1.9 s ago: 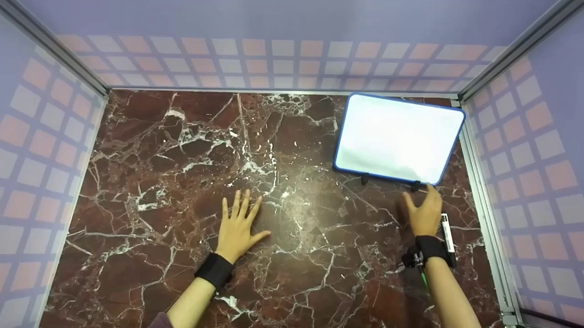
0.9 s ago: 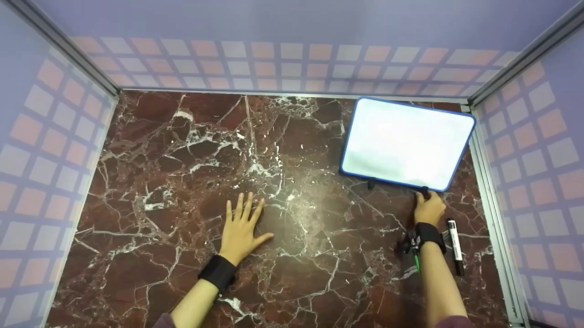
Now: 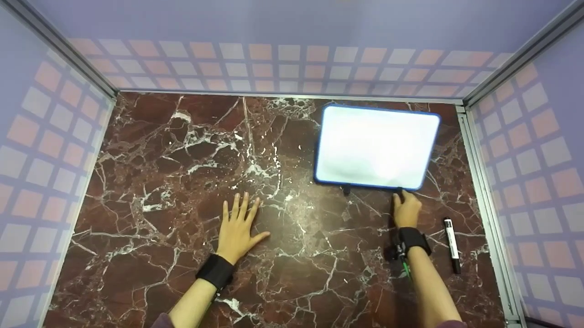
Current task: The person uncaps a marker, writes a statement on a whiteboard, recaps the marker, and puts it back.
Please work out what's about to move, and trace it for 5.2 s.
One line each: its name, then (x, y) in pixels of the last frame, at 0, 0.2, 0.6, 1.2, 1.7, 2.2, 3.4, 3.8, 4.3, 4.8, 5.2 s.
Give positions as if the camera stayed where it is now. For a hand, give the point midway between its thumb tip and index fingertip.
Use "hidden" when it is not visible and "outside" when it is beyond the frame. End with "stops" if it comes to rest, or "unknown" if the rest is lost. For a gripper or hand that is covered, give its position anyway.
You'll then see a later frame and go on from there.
blue-framed whiteboard: (376, 148) (363, 149) (347, 155) (322, 169) stops
white marker with black end: (452, 242) (452, 242) (452, 242) (452, 242) (452, 242) (452, 242) hidden (423, 208) (403, 210) (369, 215) (340, 214)
black marker cap: (456, 266) (456, 266) (456, 266) (456, 266) (456, 266) (456, 266) hidden hidden (382, 213) (342, 219) (312, 214)
right hand: (395, 188) (384, 190) (370, 194) (349, 206) (348, 208) (386, 200) (439, 218) (420, 200) (408, 204) (376, 207) (355, 210)

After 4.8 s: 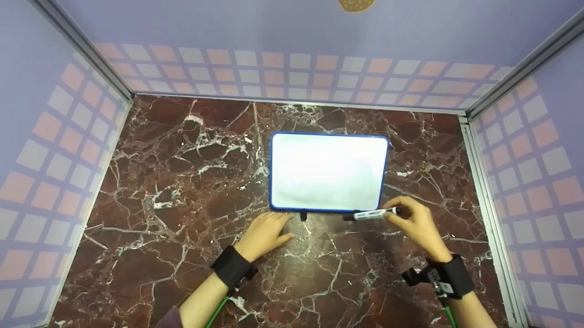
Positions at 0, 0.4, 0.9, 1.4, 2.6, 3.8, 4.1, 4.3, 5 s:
white marker with black end: (375, 214) (347, 212) (340, 215) (337, 216) (326, 217) (357, 196) (361, 196) stops
black marker cap: (349, 218) (320, 212) (311, 214) hidden hidden (248, 186) (224, 189) (215, 191) (194, 200)
left hand: (291, 222) (306, 216) (307, 210) (315, 212) (310, 217) (246, 183) (222, 186) (213, 188) (190, 197)
right hand: (381, 208) (361, 210) (353, 212) (340, 213) (330, 216) (359, 196) (362, 196) stops

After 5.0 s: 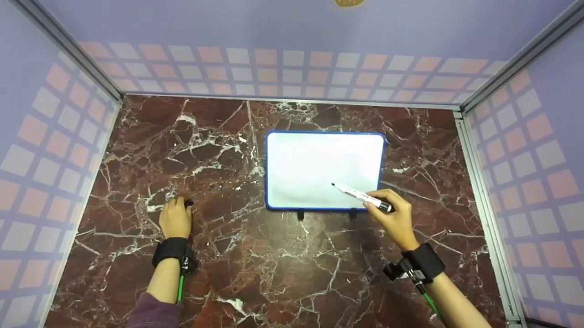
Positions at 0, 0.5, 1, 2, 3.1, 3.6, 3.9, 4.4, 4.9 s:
white marker with black end: (362, 196) (364, 194) (365, 189) (328, 174) (306, 165) (301, 166) (300, 165) (300, 170) (296, 182)
left hand: (184, 199) (187, 196) (226, 177) (260, 185) stops
right hand: (363, 196) (365, 193) (362, 183) (318, 168) (297, 159) (291, 160) (291, 159) (290, 163) (287, 176)

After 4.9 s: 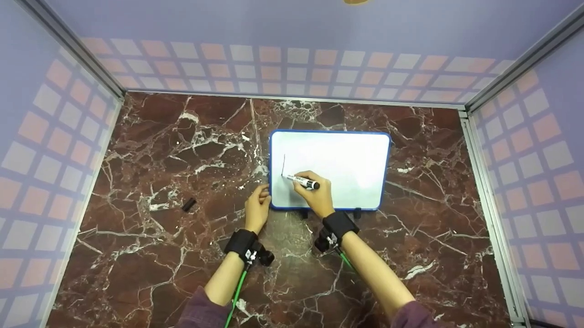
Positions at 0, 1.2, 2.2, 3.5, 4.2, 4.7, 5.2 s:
white marker with black end: (301, 181) (303, 177) (312, 177) (312, 172) (310, 184) (312, 185) (318, 181)
right hand: (292, 176) (292, 170) (303, 170) (304, 165) (301, 177) (303, 178) (308, 173)

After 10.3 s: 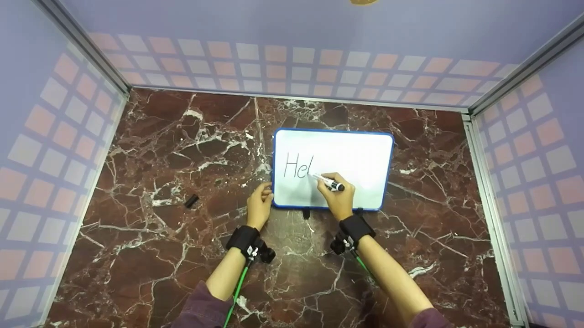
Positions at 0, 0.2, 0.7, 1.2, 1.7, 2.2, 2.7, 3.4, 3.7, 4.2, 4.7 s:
white marker with black end: (327, 182) (327, 184) (327, 184) (337, 173) (338, 170) (335, 174) (330, 184) (332, 186) stops
right hand: (318, 174) (317, 176) (318, 178) (329, 166) (329, 160) (327, 166) (322, 176) (323, 180) (327, 178) stops

